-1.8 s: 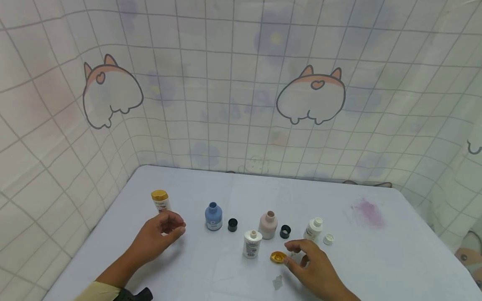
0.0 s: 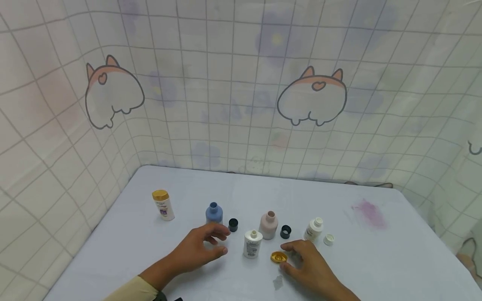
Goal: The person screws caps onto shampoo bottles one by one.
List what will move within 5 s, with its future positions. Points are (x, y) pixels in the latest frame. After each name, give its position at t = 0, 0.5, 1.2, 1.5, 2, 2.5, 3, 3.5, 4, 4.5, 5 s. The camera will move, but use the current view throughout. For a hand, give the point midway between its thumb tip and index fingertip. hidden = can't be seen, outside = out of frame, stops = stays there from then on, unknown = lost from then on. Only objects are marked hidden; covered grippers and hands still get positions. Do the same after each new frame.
white oval shampoo bottle: (252, 245) (252, 245) (252, 245) (252, 245) (253, 245) (253, 246) (253, 247) (255, 250) (257, 251) stops
yellow oval cap: (279, 257) (279, 257) (279, 257) (278, 257) (280, 254) (280, 253) (281, 251) (284, 247) (285, 243) (282, 241) (274, 238)
left hand: (228, 237) (237, 239) (245, 242) (247, 242) (250, 241) (250, 241) (251, 244) (254, 247) (256, 248) stops
right hand: (279, 253) (278, 254) (278, 255) (278, 256) (280, 252) (279, 251) (279, 248) (280, 244) (279, 238) (279, 238) (274, 235)

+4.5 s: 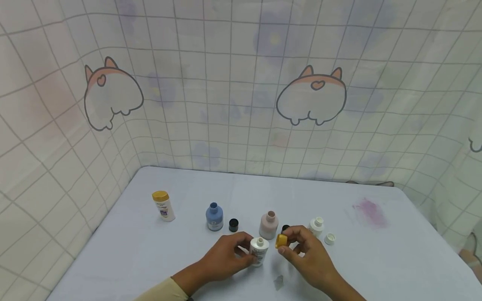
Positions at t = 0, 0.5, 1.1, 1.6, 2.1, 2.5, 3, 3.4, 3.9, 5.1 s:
yellow oval cap: (282, 241) (274, 238) (271, 239) (270, 239) (267, 240) (266, 240) (265, 241) (265, 241) (264, 239) (264, 236)
right hand: (278, 238) (273, 235) (269, 234) (267, 235) (264, 236) (263, 236) (262, 237) (262, 239) (265, 236) (269, 234)

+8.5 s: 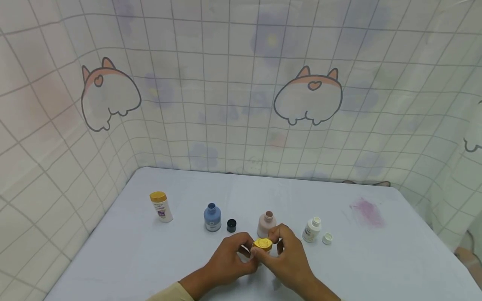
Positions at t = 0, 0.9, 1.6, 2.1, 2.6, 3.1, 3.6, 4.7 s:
white oval shampoo bottle: (260, 255) (260, 253) (251, 248) (238, 244) (227, 241) (217, 237) (207, 234) (185, 229)
yellow oval cap: (263, 244) (262, 241) (251, 237) (238, 231) (226, 228) (216, 225) (205, 221) (182, 216)
left hand: (257, 250) (258, 248) (247, 241) (236, 238) (226, 234) (216, 232) (206, 229) (186, 224)
right hand: (261, 241) (261, 239) (265, 237) (272, 235) (275, 236) (277, 235) stops

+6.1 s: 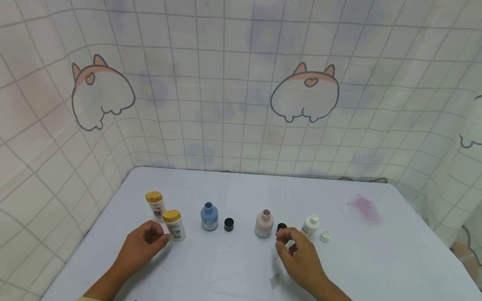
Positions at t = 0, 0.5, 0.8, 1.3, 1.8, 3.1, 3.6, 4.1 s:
black round cap: (228, 224) (228, 224) (228, 224) (228, 224) (228, 224) (229, 223) (230, 226) (236, 231)
left hand: (169, 231) (191, 240) (201, 237) (207, 231) (208, 223) (211, 212) (211, 212) (216, 217)
right hand: (275, 236) (271, 239) (265, 240) (255, 239) (242, 235) (229, 219) (229, 223) (234, 228)

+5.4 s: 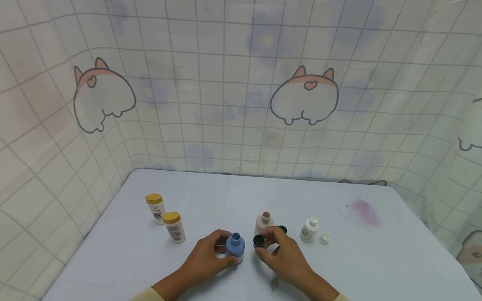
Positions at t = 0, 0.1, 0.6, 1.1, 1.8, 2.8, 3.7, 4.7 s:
blue round bottle: (235, 247) (237, 248) (242, 250) (245, 252) stops
left hand: (236, 243) (237, 244) (242, 246) (246, 249) stops
right hand: (257, 238) (258, 239) (260, 240) (257, 240) (256, 239) (249, 239) (248, 242) (249, 243)

